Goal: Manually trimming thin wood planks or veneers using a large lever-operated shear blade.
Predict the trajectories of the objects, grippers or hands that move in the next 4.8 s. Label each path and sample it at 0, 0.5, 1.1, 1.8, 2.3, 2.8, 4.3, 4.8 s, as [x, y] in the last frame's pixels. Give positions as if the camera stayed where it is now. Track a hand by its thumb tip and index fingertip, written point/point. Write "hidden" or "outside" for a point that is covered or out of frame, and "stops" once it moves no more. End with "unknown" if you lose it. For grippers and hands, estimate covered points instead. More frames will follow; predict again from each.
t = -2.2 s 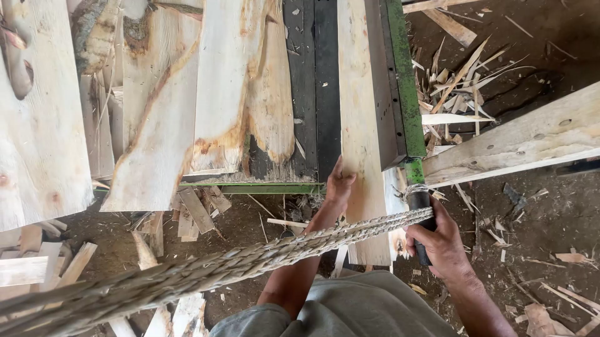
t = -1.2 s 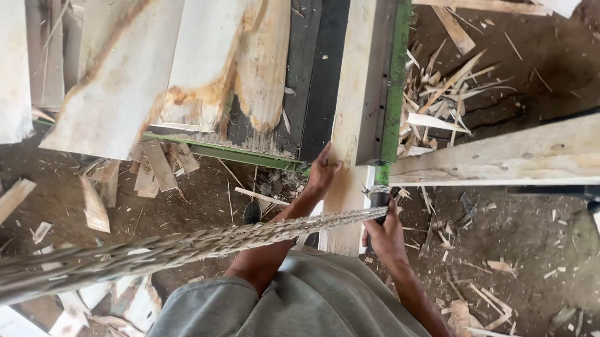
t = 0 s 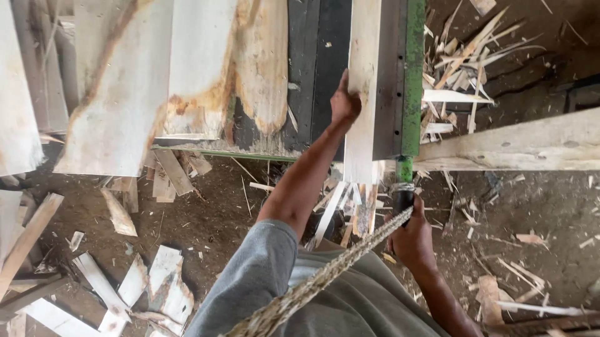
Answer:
green shear blade lever with black handle: [409, 103] [403, 107] [387, 106] [398, 87] [407, 85] stops
long pale veneer strip: [364, 80] [361, 84] [350, 85] [330, 92] [304, 97] [132, 147] hidden hidden
veneer plank with dark streak and knot: hidden hidden hidden hidden hidden hidden [397, 103] [376, 98]
left hand: [354, 94]/[344, 68] [356, 93]/[343, 68] [350, 92]/[332, 66] [327, 141]/[328, 138] [305, 122]/[300, 110] [141, 182]/[134, 182] [347, 117]/[333, 99] [342, 118]/[336, 96]
right hand: [392, 215]/[403, 195] [385, 208]/[402, 194] [374, 211]/[386, 194] [396, 226]/[370, 210] [350, 244]/[351, 233] [309, 216]/[313, 208] [327, 186]/[342, 171] [321, 160]/[328, 152]

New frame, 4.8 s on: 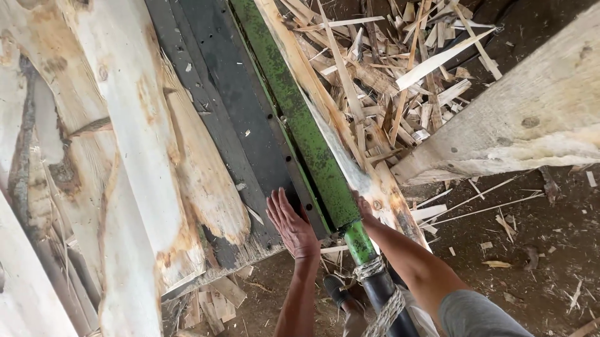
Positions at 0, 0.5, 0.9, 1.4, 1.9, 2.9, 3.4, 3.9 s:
veneer plank with dark streak and knot: [337, 140] [329, 138] [326, 147] [326, 140] [334, 168] [422, 128] [440, 70] [238, 51]
left hand: [299, 202]/[279, 188] [287, 211]/[276, 188] [291, 200]/[271, 186] [293, 200]/[270, 189] [295, 199]/[272, 189] [361, 18]/[392, 33] outside outside
right hand: [347, 203]/[350, 189] [360, 206]/[357, 186] [370, 216]/[356, 191] [376, 200]/[379, 198] [414, 191]/[416, 189] outside outside outside

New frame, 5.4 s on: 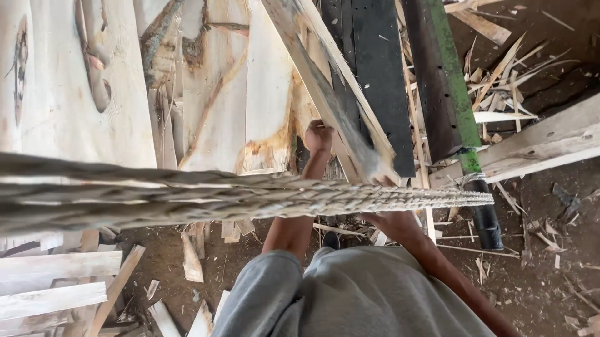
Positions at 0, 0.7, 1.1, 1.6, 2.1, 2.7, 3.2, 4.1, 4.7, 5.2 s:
veneer plank with dark streak and knot: [328, 89] [353, 99] [369, 117] [370, 130] [368, 133] [364, 121] [364, 112] [308, 128] [314, 129] [282, 129]
left hand: [331, 129]/[325, 123] [393, 110]/[383, 100] [332, 182]/[323, 173] [341, 194]/[346, 195] [337, 189]/[343, 192] [334, 186]/[339, 191] [339, 165]/[343, 161] [323, 185]/[320, 180] [307, 134]/[309, 133] [264, 153]/[268, 152]
right hand: [361, 218]/[364, 199] [412, 222]/[408, 214] [406, 229]/[412, 225] [392, 229]/[392, 214] [385, 228]/[391, 215] [389, 240]/[392, 226] [387, 236]/[401, 214] [402, 226]/[414, 222] [394, 236]/[394, 240] [411, 212]/[403, 209]

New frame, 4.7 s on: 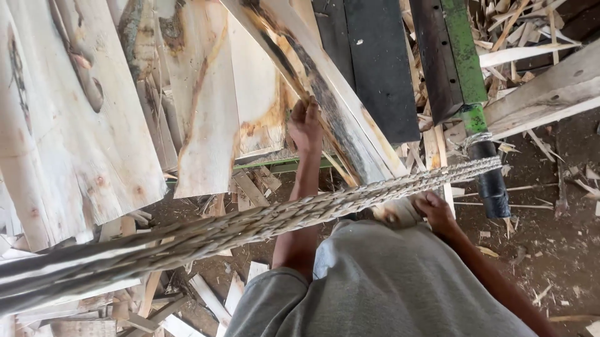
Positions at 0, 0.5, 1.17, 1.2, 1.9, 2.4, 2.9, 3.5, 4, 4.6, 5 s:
green shear blade lever with black handle: [461, 66] [461, 66] [461, 66] [461, 66] [461, 66] [461, 70] [486, 60] [478, 67] [444, 67] [444, 71] [435, 73]
veneer plank with dark streak and knot: [319, 94] [280, 99] [217, 123] [220, 123] [282, 108] [247, 123] [243, 126] [274, 113] [397, 74] [388, 76] [371, 83]
left hand: [310, 100]/[313, 98] [258, 131]/[264, 128] [272, 155]/[271, 154] [273, 155]/[273, 153] [269, 149]/[285, 156] [212, 130]/[210, 127] [213, 142]/[214, 138] [251, 123]/[258, 113] [314, 119]/[320, 121] [320, 110]/[324, 113] [333, 102]/[332, 108]
right hand: [417, 200]/[417, 204] [434, 174]/[425, 172] [391, 165]/[386, 166] [390, 162]/[385, 164] [504, 167]/[488, 168] [503, 203]/[502, 192] [501, 208]/[496, 188] [506, 208]/[497, 187] [488, 195]/[503, 157] [479, 188]/[487, 178] [471, 189]/[481, 163]

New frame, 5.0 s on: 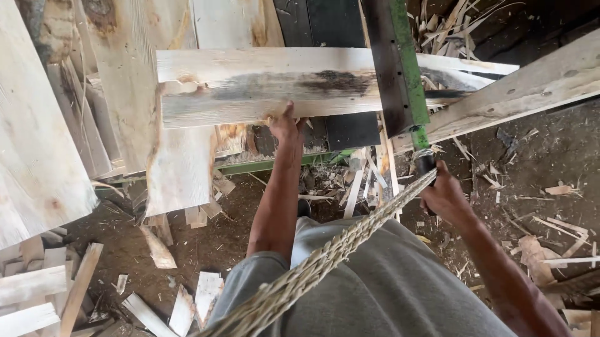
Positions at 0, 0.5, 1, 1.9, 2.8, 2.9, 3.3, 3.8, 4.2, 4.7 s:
green shear blade lever with black handle: [407, 84] [402, 85] [440, 71] [423, 70] [425, 68] [427, 66] [423, 61] [413, 56] [406, 68] [422, 56]
veneer plank with dark streak and knot: [328, 86] [348, 89] [278, 104] [307, 98] [326, 92] [330, 90] [354, 60] [353, 45] [356, 55] [358, 55]
left hand: [292, 105]/[290, 111] [293, 113]/[295, 118] [285, 111]/[289, 113] [315, 166]/[306, 158] [310, 165]/[308, 157] [315, 160]/[312, 154] [349, 124]/[337, 110] [358, 103]/[336, 79] [361, 99]/[340, 75] [357, 101]/[337, 78]
right hand: [423, 187]/[429, 162] [410, 190]/[423, 168] [438, 172]/[437, 161] [427, 166]/[431, 157] [430, 163]/[431, 151] [429, 163]/[432, 154] [427, 166]/[434, 141] [426, 170]/[435, 143] [420, 173]/[430, 147] [442, 161]/[447, 136]

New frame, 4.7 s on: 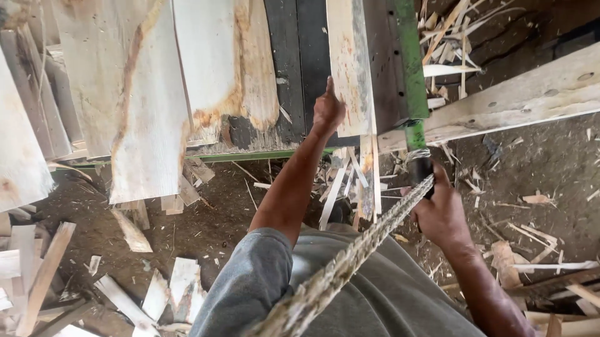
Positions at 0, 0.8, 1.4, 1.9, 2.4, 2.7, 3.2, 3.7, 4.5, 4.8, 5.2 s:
green shear blade lever with black handle: [409, 80] [377, 84] [365, 84] [405, 91] [408, 86] [409, 69] stops
veneer plank with dark streak and knot: [351, 61] [316, 74] [174, 158] hidden hidden hidden hidden hidden hidden hidden hidden
short gray-stained veneer offcut: hidden hidden [362, 74] [362, 74] [362, 74] [362, 74] [361, 88] [364, 83] outside outside [313, 55]
left hand: [343, 108]/[326, 81] [311, 136]/[310, 131] [255, 206]/[243, 199] [42, 267]/[37, 225] [324, 135]/[321, 126] [340, 113]/[335, 101] [341, 113]/[332, 98] [337, 116]/[329, 102] [353, 96]/[337, 82] [379, 26]/[372, 15] [320, 114]/[303, 94]
right hand: [413, 187]/[422, 162] [373, 190]/[388, 172] [371, 187]/[387, 172] [397, 183]/[405, 168] [436, 207]/[403, 191] [374, 176]/[369, 169] [348, 137]/[355, 132] [355, 114]/[361, 115] [490, 76]/[495, 74] [409, 83]/[415, 75] [446, 151]/[455, 135]

